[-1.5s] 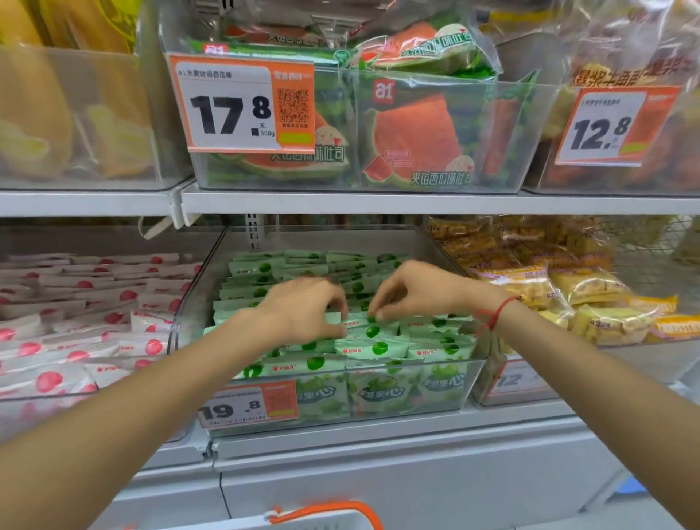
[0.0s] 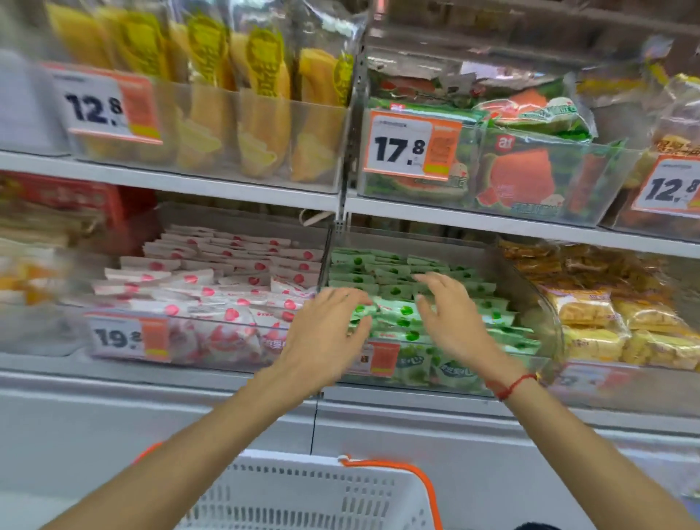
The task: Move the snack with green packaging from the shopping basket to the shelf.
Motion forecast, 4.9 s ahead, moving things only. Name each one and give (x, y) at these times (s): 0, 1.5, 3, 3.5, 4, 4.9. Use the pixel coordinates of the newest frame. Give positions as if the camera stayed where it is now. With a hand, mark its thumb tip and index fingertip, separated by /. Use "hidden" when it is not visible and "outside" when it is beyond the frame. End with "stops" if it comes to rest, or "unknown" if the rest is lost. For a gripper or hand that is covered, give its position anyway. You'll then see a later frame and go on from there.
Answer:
white and pink snack packet: (290, 290) (272, 290) (262, 292) hidden hidden hidden
left hand: (367, 311)/(370, 296) (270, 285)/(265, 292) (200, 261)/(215, 257) (221, 287)/(229, 287) (229, 281)/(228, 277) (230, 271)/(229, 268)
right hand: (415, 294)/(412, 274) (295, 286)/(295, 280) (271, 279)/(257, 280) (236, 297)/(257, 301) (247, 282)/(258, 280) (237, 283)/(252, 282)

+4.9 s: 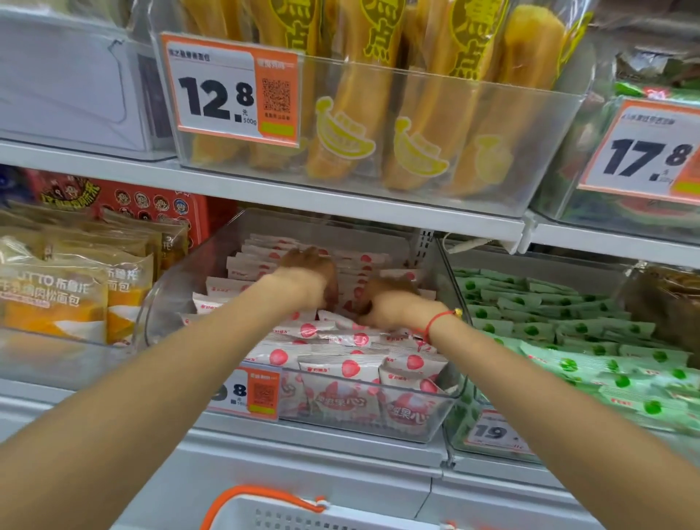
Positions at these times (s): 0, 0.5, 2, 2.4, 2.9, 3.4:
white and pink snack packet: (342, 321) (292, 323) (332, 322) hidden hidden hidden
left hand: (332, 296)/(329, 292) (271, 312)/(277, 306) (290, 294)/(285, 274) (381, 272)/(376, 269) (371, 277)/(375, 262) (359, 284)/(353, 280)
right hand: (344, 313)/(355, 310) (299, 310)/(316, 320) (347, 309)/(357, 323) (412, 269)/(410, 266) (403, 271)/(404, 268) (409, 291)/(404, 286)

